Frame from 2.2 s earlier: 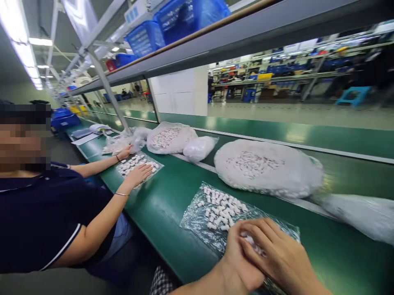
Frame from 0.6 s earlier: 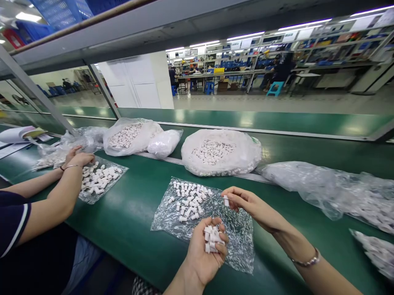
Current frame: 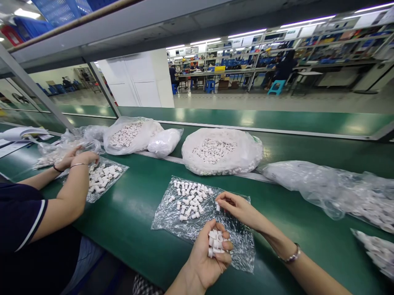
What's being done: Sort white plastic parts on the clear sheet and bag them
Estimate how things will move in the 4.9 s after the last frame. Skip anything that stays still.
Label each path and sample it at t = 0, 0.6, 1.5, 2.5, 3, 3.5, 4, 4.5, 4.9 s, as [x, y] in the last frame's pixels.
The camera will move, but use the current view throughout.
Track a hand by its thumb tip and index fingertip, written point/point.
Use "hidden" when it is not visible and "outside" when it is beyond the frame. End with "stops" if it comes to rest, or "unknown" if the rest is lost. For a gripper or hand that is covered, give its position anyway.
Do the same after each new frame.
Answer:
left hand: [214, 219]/[219, 226] [214, 218]/[221, 227] [212, 216]/[220, 227] [212, 216]/[223, 230] [209, 214]/[226, 230] [212, 215]/[227, 228] [212, 214]/[229, 225] [210, 215]/[224, 222] [209, 215]/[221, 215]
right hand: [219, 199]/[218, 204] [215, 218]/[219, 221] [220, 239]/[223, 237] [217, 229]/[222, 231] [219, 219]/[220, 220] [223, 232]/[226, 232] [221, 230]/[224, 232] [222, 221]/[222, 219] [223, 237]/[221, 235]

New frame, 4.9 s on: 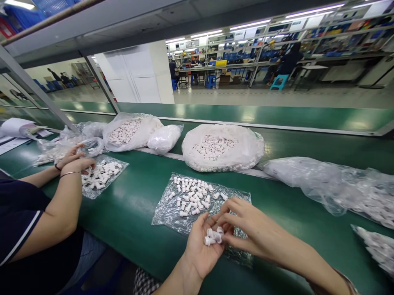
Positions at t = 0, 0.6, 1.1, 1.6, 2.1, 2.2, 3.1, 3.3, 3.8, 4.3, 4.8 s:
handful of white plastic parts: hidden hidden hidden hidden hidden hidden hidden [207, 145] [206, 213] [210, 214] [203, 221]
left hand: [209, 211]/[221, 211] [211, 212]/[224, 212] [211, 211]/[223, 213] [208, 212]/[215, 215] [210, 215]/[225, 218] [212, 217]/[228, 222] [212, 201]/[224, 206] [200, 191]/[213, 193] [208, 199]/[212, 201] [207, 201]/[220, 198] [202, 207]/[212, 206]
right hand: [223, 233]/[220, 231] [223, 232]/[222, 227] [217, 232]/[217, 231] [213, 246]/[216, 242] [220, 210]/[221, 210] [222, 205]/[222, 204] [206, 144]/[208, 143] [203, 146]/[206, 150] [208, 220]/[204, 210] [221, 216]/[229, 215] [225, 202]/[226, 202]

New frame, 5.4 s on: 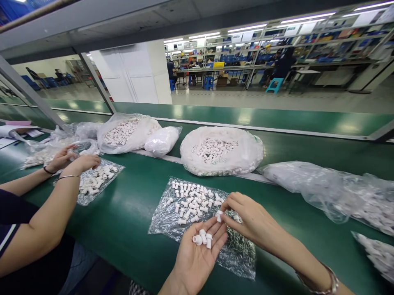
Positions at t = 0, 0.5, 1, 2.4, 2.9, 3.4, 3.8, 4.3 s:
handful of white plastic parts: [203, 238] [207, 235] [213, 253] hidden hidden hidden hidden hidden
left hand: [204, 220]/[214, 217] [209, 222]/[214, 220] [210, 224]/[220, 225] [183, 208]/[208, 205] [106, 144]/[108, 162] [97, 151]/[99, 175] [93, 146]/[104, 162] [159, 185]/[168, 206]
right hand: [223, 213]/[224, 214] [215, 234]/[218, 231] [218, 247]/[215, 244] [216, 151]/[215, 152] [214, 136]/[209, 142] [207, 149]/[206, 151] [205, 149]/[206, 150] [208, 148]/[212, 148]

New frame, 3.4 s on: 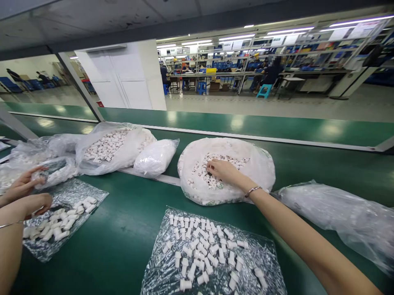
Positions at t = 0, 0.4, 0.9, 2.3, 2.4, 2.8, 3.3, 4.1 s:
left hand: [59, 183]/[63, 217] [51, 178]/[69, 199] [148, 238]/[162, 270] [69, 180]/[87, 212] [63, 180]/[80, 210] [76, 187]/[87, 221] [84, 196]/[98, 223] outside
right hand: [209, 169]/[208, 170] [206, 170]/[208, 169] [211, 167]/[215, 167] [228, 149]/[224, 159] [220, 155]/[221, 163] [214, 159]/[217, 163] [232, 151]/[229, 166] [224, 170]/[226, 169]

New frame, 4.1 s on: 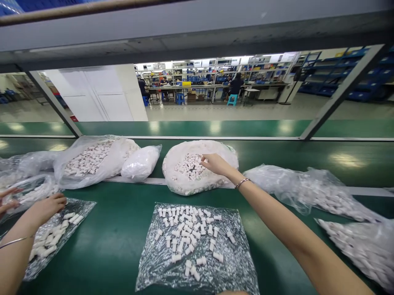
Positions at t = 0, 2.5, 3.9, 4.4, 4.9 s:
handful of white plastic parts: hidden [245, 251] [253, 229] [257, 228] [258, 228]
left hand: [224, 265]/[221, 289] [248, 271]/[243, 247] [236, 288]/[231, 253] [237, 260]/[222, 232] [254, 266]/[238, 236]
right hand: [199, 164]/[201, 163] [234, 233]/[232, 236] [244, 215]/[243, 215] [247, 214]/[246, 216] [248, 214]/[248, 215]

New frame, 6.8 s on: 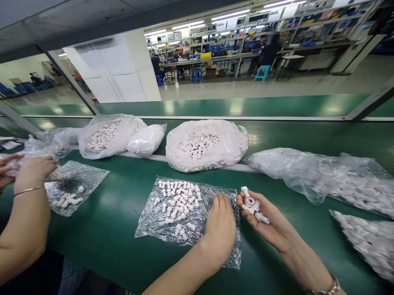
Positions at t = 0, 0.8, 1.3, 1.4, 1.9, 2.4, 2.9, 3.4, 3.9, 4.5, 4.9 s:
pile of white plastic fittings: [180, 202] [180, 202] [180, 202] [180, 202] [178, 198] [179, 197] [180, 198] [175, 198] [173, 197] [170, 194] [172, 194]
left hand: [226, 215]/[229, 196] [196, 239]/[198, 221] [180, 225]/[181, 212] [182, 226]/[184, 216] [186, 222]/[193, 206] [195, 231]/[204, 216] [200, 212]/[203, 204] [202, 198]/[201, 185] [195, 197]/[200, 188] [192, 193]/[195, 189] [197, 197]/[202, 193]

